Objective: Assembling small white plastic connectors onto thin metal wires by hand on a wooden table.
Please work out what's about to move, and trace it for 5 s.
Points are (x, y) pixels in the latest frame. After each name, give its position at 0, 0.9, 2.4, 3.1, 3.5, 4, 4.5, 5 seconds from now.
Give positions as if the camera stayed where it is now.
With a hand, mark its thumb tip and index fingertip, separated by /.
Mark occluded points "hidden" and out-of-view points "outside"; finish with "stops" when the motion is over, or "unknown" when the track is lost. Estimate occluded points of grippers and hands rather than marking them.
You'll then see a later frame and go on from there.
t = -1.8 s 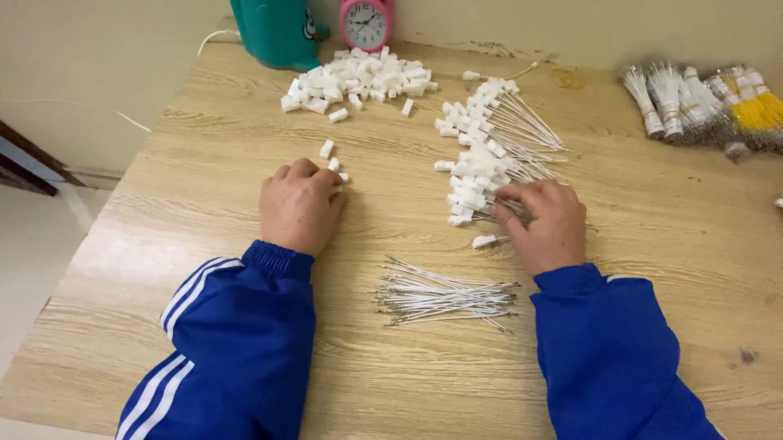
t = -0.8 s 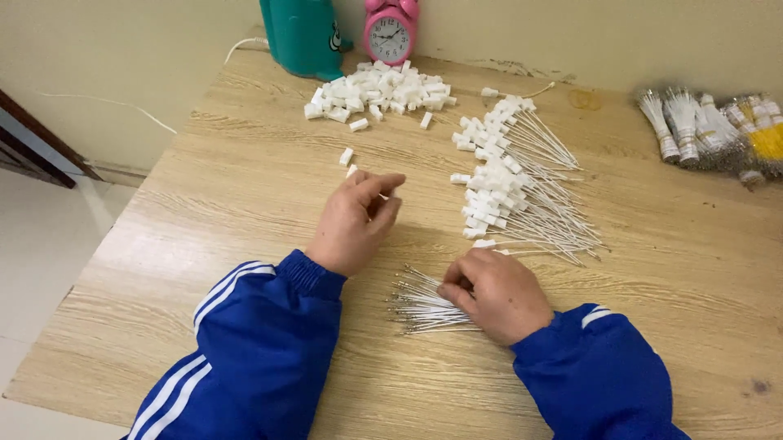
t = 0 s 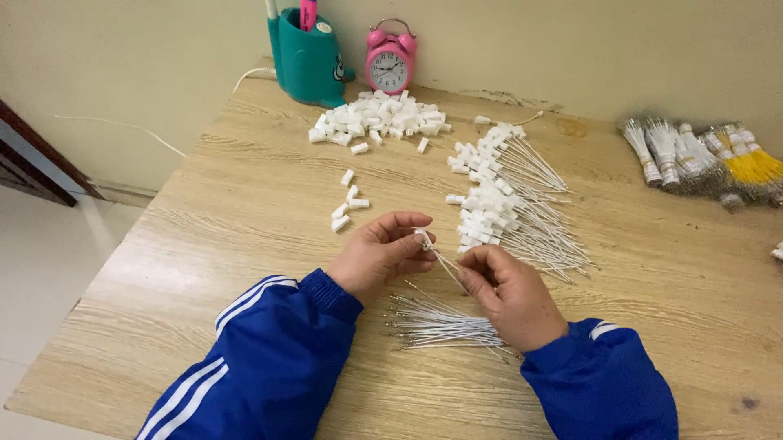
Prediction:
small white plastic connector: (422, 236) (423, 246) (444, 249) (448, 254) (449, 256) (451, 260) (453, 262) (493, 231)
thin white wire: (450, 265) (477, 267) (485, 265) (486, 270) (487, 269) (487, 270) (485, 272) (529, 241)
thin white wire: (445, 269) (454, 291) stops
left hand: (423, 239)/(427, 222) (427, 243)/(431, 229) (435, 245)/(437, 240) (438, 252)/(439, 245) (438, 256)/(438, 248) (440, 260)/(441, 251) (443, 262)/(444, 253) (355, 222)/(350, 207)
right hand: (463, 274)/(462, 265) (467, 266)/(464, 263) (476, 263)/(475, 260) (473, 265)/(473, 264) (473, 265)/(470, 266) (473, 267)/(472, 266) (469, 266)/(467, 266) (514, 239)/(516, 235)

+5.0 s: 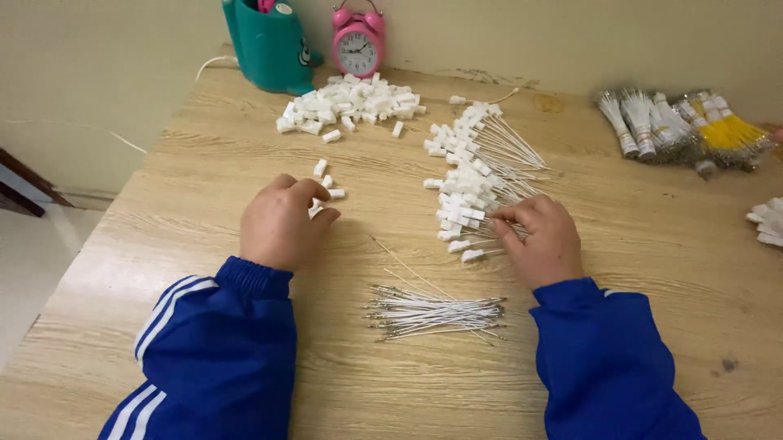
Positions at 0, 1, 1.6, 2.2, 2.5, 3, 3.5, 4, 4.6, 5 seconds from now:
small white plastic connector: (314, 210) (369, 222) (388, 223) (410, 236) (415, 235) (413, 237) (415, 240) (415, 243) (421, 250) (423, 255)
thin white wire: (414, 269) (395, 276) (428, 255) (449, 249) (464, 247) (469, 248) (468, 250) (465, 252) (461, 258) (460, 259)
left hand: (330, 214)/(324, 199) (364, 229)/(371, 216) (402, 232)/(401, 220) (423, 250)/(422, 229) (415, 244)/(422, 225) (416, 251)/(417, 228) (417, 252)/(417, 229) (421, 256)/(422, 232) (426, 261)/(427, 239) (427, 261)/(426, 241)
right hand: (494, 221)/(496, 217) (428, 279)/(437, 282) (448, 254)/(450, 249) (454, 242)/(455, 247) (457, 241)/(459, 248) (457, 245)/(461, 250) (458, 249)/(461, 252) (458, 248)/(459, 254) (447, 255)/(450, 258) (444, 257)/(448, 262)

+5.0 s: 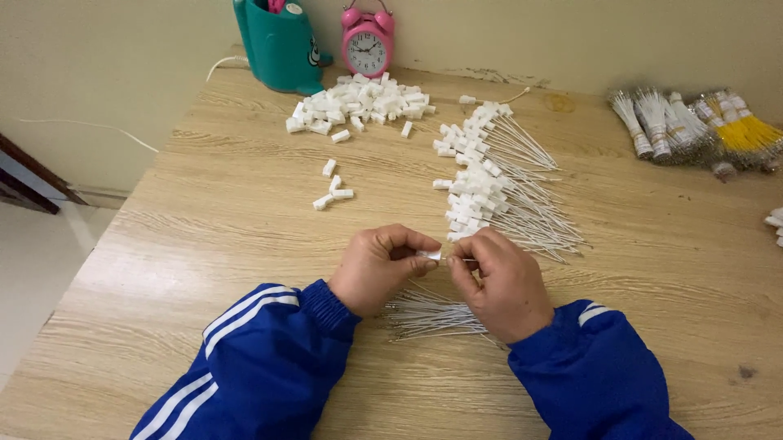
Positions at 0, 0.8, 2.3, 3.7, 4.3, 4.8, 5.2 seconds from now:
small white plastic connector: (431, 255) (480, 215) hidden hidden hidden hidden hidden
thin white wire: (471, 260) (517, 223) hidden hidden hidden hidden hidden
small white plastic connector: (323, 202) (323, 202) (393, 217) (418, 238) (420, 241) (423, 246) (424, 247)
left hand: (435, 261)/(434, 241) (346, 198)/(336, 169) (398, 232)/(390, 218) (410, 237)/(422, 232) (413, 242)/(424, 237) (417, 247)/(428, 241) (417, 248)/(428, 243)
right hand: (452, 258)/(456, 262) (499, 219)/(502, 219) (428, 290)/(430, 287) (464, 246)/(466, 247) (464, 248)/(465, 252) (465, 250)/(466, 255) (461, 254)/(461, 255)

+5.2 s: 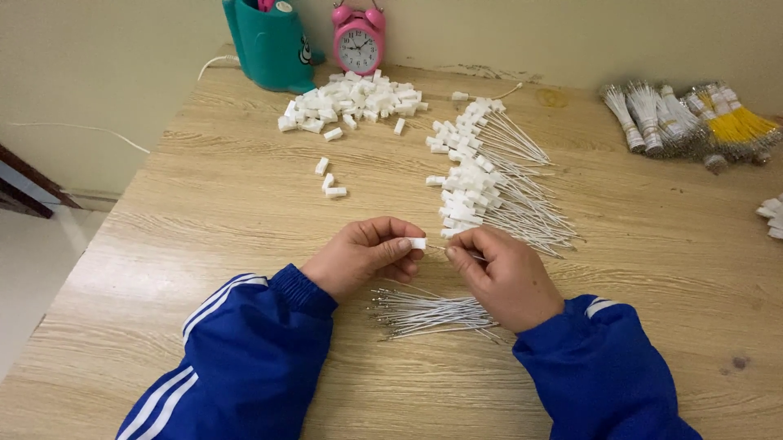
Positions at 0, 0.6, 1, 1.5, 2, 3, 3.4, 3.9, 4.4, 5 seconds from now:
small white plastic connector: (416, 243) (421, 250) (416, 239) (421, 247) (425, 254) (422, 247) (428, 250) (463, 220) hidden hidden
thin white wire: (465, 254) (467, 258) (466, 250) (469, 258) (470, 262) (466, 261) (468, 258) (499, 227) hidden hidden
small white plastic connector: (336, 192) (336, 192) (336, 192) (336, 192) (336, 192) (336, 192) (336, 192) (338, 193) (339, 194) (397, 220)
left hand: (410, 244)/(420, 239) (415, 251)/(425, 244) (410, 241)/(419, 236) (415, 249)/(424, 241) (419, 257)/(425, 247) (416, 248)/(421, 240) (425, 252)/(429, 243) (374, 215)/(379, 188) (338, 202)/(339, 194) (399, 223)/(409, 208)
right hand: (453, 249)/(453, 250) (447, 250)/(446, 251) (455, 244)/(453, 251) (451, 250)/(450, 256) (447, 254)/(447, 263) (446, 253)/(448, 253) (447, 250)/(446, 252) (478, 229)/(483, 227) (471, 234)/(479, 228) (409, 281)/(421, 277)

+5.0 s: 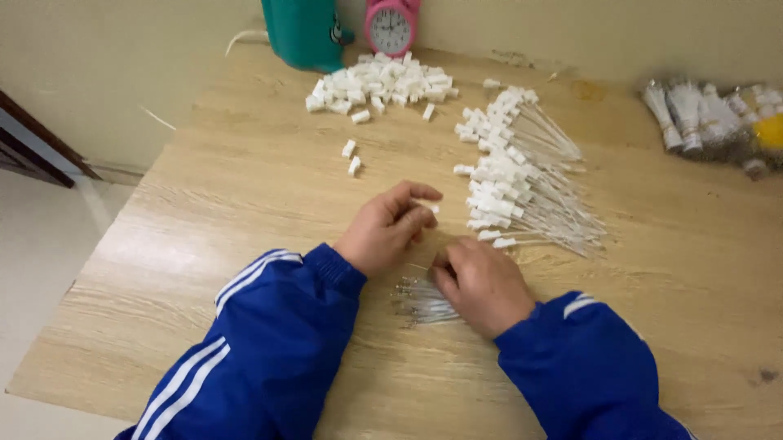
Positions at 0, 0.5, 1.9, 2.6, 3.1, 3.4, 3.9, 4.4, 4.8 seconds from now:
small white plastic connector: (427, 207) (436, 212) (448, 224) (451, 227) (456, 237) (458, 240) (459, 238) (463, 237) (508, 202)
thin white wire: hidden (493, 226) (500, 237) (500, 239) (503, 245) (502, 247) (500, 248) (499, 248) (541, 211)
left hand: (427, 210)/(437, 195) (435, 220)/(445, 203) (437, 221)/(449, 216) (440, 224)/(452, 220) (444, 234)/(455, 228) (446, 238)/(455, 232) (447, 234)/(456, 229) (450, 233)/(457, 228) (381, 182)/(381, 160)
right hand: (433, 269)/(445, 266) (491, 226)/(487, 220) (492, 233)/(491, 233) (492, 236)/(495, 240) (487, 243)/(490, 244) (481, 243)/(487, 245) (471, 243)/(478, 247) (477, 243)/(478, 243) (522, 207)/(524, 203)

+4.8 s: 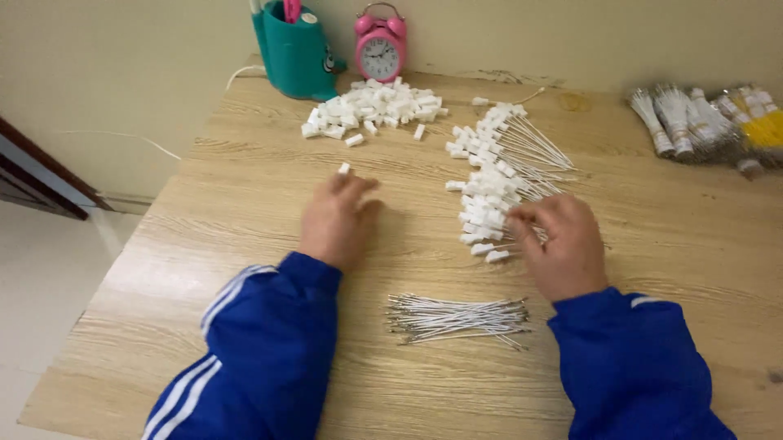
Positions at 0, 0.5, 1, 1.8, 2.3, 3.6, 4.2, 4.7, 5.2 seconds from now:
small white plastic connector: hidden hidden hidden (433, 230) (437, 231) (447, 241) (451, 247) (453, 248) (484, 229)
thin white wire: hidden hidden hidden (476, 253) (489, 254) (493, 258) (492, 258) (493, 259) (521, 238)
left hand: (375, 202)/(374, 181) (357, 193)/(355, 180) (379, 201)/(388, 186) (434, 235)/(438, 214) (431, 233)/(437, 218) (441, 244)/(441, 231) (446, 251)/(444, 238) (447, 254)/(447, 240) (406, 214)/(409, 193)
right hand: (511, 221)/(513, 216) (516, 218)/(522, 212) (443, 301)/(447, 296) (476, 250)/(472, 247) (475, 247)/(477, 250) (477, 249)/(477, 256) (479, 251)/(481, 255) (473, 254)/(475, 258) (502, 228)/(506, 230)

